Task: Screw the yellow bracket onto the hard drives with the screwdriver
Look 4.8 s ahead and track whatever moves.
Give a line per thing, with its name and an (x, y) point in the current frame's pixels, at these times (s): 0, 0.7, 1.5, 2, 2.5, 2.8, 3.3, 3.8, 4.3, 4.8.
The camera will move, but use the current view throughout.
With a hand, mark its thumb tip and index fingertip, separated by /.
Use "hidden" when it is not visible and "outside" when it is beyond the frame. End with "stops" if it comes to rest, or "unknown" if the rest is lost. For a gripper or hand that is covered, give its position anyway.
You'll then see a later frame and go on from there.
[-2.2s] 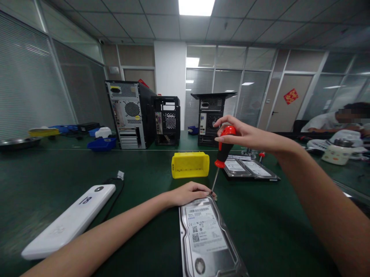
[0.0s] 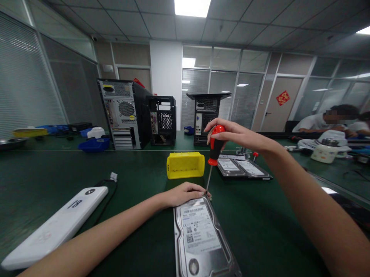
right hand: (212, 137)/(206, 133) (207, 139)/(208, 130) (205, 134)/(206, 133) (207, 129)/(205, 131) (200, 135)/(206, 133) (203, 134)/(204, 132) (202, 130)/(206, 129) (211, 132)/(204, 130) (207, 140)/(205, 132) (209, 136)/(203, 128)

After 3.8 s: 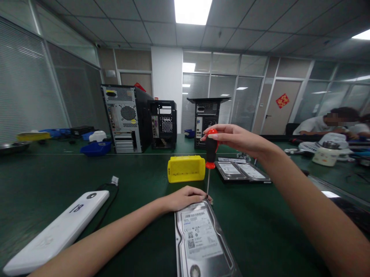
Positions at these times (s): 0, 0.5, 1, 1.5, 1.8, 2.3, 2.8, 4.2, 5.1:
red and black screwdriver: (210, 159) (214, 158) (216, 159) (214, 159) (215, 161) (215, 161) (215, 161) (220, 158) (218, 160)
right hand: (211, 136)/(204, 135) (207, 145)/(204, 137) (209, 141)/(203, 133) (207, 139)/(207, 133) (208, 141)/(209, 142) (211, 142)/(210, 142) (210, 145)/(212, 143) (216, 136)/(216, 136) (212, 139)/(213, 140)

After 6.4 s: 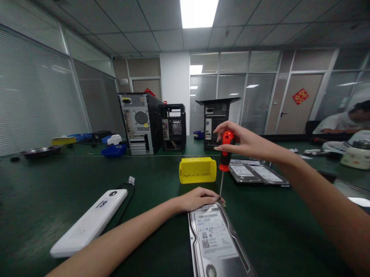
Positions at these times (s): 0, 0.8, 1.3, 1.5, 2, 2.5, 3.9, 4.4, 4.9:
right hand: (219, 150)/(215, 135) (217, 143)/(215, 134) (216, 141)/(215, 139) (216, 136)/(213, 137) (213, 135)/(211, 142) (213, 133)/(213, 137) (214, 139)/(213, 132) stops

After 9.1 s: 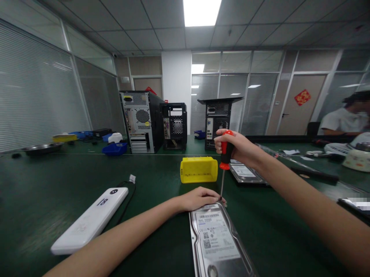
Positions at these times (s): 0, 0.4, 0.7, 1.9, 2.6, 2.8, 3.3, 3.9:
red and black screwdriver: (225, 161) (223, 161) (225, 162) (230, 164) (227, 162) (227, 162) (237, 149) (246, 169)
right hand: (215, 139)/(217, 135) (215, 139)/(216, 140) (224, 137)/(219, 140) (235, 143)/(226, 142) (220, 138)/(221, 138) (221, 140)/(219, 133) (236, 125)/(234, 125) (249, 170)/(253, 165)

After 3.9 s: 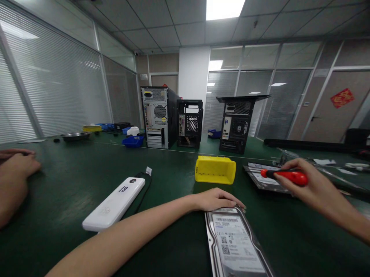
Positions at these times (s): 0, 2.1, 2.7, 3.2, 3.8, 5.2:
red and black screwdriver: (277, 175) (287, 226) stops
left hand: (237, 205)/(247, 209) (204, 235)/(225, 191) (210, 218)/(222, 189) (210, 217)/(224, 195) (206, 173)/(196, 155) (203, 167)/(199, 156)
right hand: (278, 176)/(283, 172) (221, 177)/(222, 173) (221, 176)/(222, 172) (220, 177)/(220, 173) (219, 178)/(219, 174) (221, 182)/(222, 177)

